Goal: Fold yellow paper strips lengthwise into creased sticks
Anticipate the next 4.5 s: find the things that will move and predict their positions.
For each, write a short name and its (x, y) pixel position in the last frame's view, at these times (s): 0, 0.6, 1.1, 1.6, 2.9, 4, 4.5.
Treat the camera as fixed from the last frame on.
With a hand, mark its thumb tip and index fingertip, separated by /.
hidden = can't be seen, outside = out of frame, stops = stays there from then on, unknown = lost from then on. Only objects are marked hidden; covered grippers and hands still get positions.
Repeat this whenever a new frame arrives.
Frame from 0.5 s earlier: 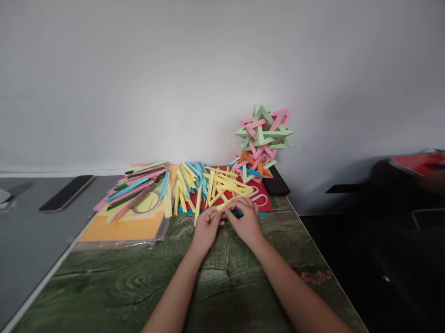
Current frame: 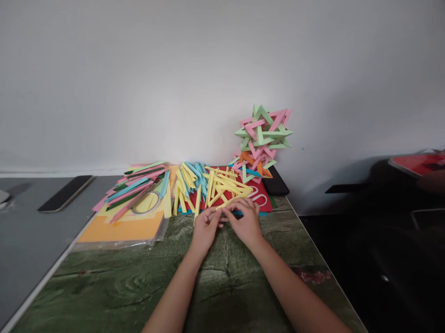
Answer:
yellow paper strip: (235, 200) (238, 198) (236, 195) (231, 191) (235, 196) (234, 191) (235, 190)
right hand: (224, 210)/(228, 213) (222, 213)/(224, 211) (228, 206)/(226, 215) (226, 212)/(224, 204) (223, 215)/(221, 210) (227, 207)/(228, 215) (227, 207)/(228, 216)

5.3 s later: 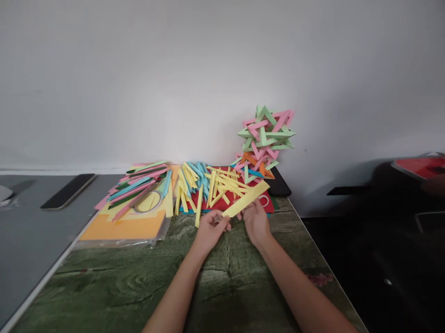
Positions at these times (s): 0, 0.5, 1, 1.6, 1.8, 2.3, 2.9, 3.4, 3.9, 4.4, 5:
yellow paper strip: (246, 200) (244, 254) (239, 251) (237, 235) (234, 238) (238, 236) (235, 243) (233, 242) (234, 241) (231, 246) (230, 242)
left hand: (231, 216)/(228, 222) (226, 213)/(227, 216) (216, 207)/(218, 207) (221, 209)/(223, 209) (225, 211)/(225, 216) (224, 210)/(224, 217) (224, 213)/(224, 215) (223, 212)/(224, 212) (224, 211)/(225, 213) (223, 212)/(225, 213) (228, 216)/(225, 207)
right hand: (258, 195)/(240, 203) (230, 208)/(230, 214) (219, 224)/(222, 216) (230, 207)/(233, 205) (227, 210)/(227, 207) (226, 210)/(224, 205) (226, 213)/(225, 212) (226, 214)/(223, 214) (227, 211)/(227, 214) (224, 214)/(227, 217) (226, 212)/(226, 210)

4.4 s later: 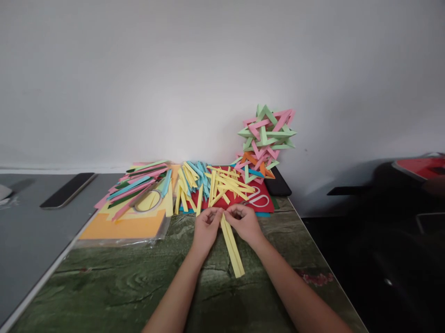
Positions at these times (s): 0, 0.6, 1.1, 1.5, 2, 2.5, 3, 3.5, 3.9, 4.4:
yellow paper strip: (232, 245) (231, 241) (231, 245) (223, 245) (219, 245) (218, 242) (222, 246) (222, 237) (241, 203) (238, 199)
right hand: (225, 213)/(227, 216) (226, 212)/(226, 210) (228, 210)/(227, 211) (227, 214)/(224, 214) (228, 216)/(222, 214) (229, 210)/(229, 213) (228, 212)/(229, 215) (232, 207)/(232, 209) (264, 196)/(261, 199) (225, 215)/(223, 208)

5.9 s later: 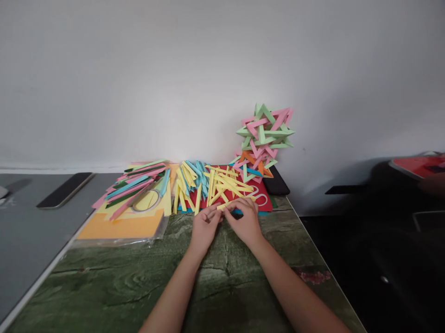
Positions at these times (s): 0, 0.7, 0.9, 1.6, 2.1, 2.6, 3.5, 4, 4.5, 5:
yellow paper strip: (236, 202) (236, 197) (238, 197) (233, 195) (234, 198) (233, 199) (236, 197) (241, 197) stops
left hand: (224, 211)/(222, 204) (221, 209)/(221, 202) (222, 209)/(222, 202) (218, 207)/(217, 204) (219, 209)/(217, 205) (219, 209)/(218, 205) (218, 207)/(218, 205) (221, 209)/(222, 206) (222, 209)/(224, 210) (225, 211)/(227, 213)
right hand: (227, 210)/(229, 213) (223, 211)/(228, 215) (225, 208)/(225, 210) (227, 208)/(228, 207) (222, 211)/(224, 209) (222, 211)/(223, 210) (229, 206)/(237, 203) (228, 206)/(231, 214) (230, 204)/(235, 213) (228, 206)/(232, 217)

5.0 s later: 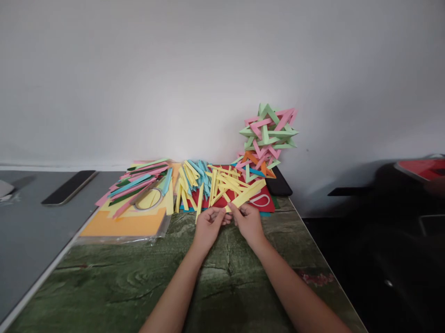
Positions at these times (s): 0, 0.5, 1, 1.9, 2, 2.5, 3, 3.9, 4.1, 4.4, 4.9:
yellow paper strip: (245, 195) (245, 196) (240, 199) (236, 237) (235, 235) (236, 234) (236, 238) (231, 241) (231, 242) (231, 237) (233, 238)
right hand: (231, 206)/(234, 217) (231, 205)/(235, 217) (225, 211)/(224, 215) (225, 212)/(226, 203) (224, 213)/(225, 203) (229, 207)/(228, 208) (227, 212)/(224, 211) (226, 211)/(227, 215) (225, 212)/(226, 215) (228, 209)/(229, 212) (230, 207)/(230, 209)

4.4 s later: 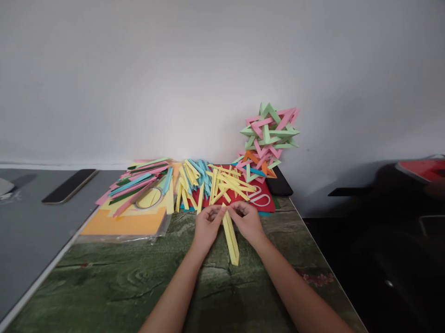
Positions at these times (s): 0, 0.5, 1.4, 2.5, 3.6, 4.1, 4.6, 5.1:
yellow paper strip: (231, 237) (233, 238) (224, 243) (218, 244) (221, 244) (230, 243) (239, 237) (259, 252)
left hand: (226, 210)/(225, 209) (230, 214)/(227, 215) (226, 211)/(226, 213) (227, 211)/(230, 213) (226, 210)/(227, 211) (228, 212)/(227, 211) (227, 211)/(224, 212) (230, 250)/(229, 248)
right hand: (229, 209)/(229, 212) (231, 207)/(230, 208) (228, 212)/(226, 213) (229, 210)/(228, 211) (228, 211)/(228, 214) (229, 209)/(229, 212) (229, 215)/(230, 211) (239, 264)/(230, 254)

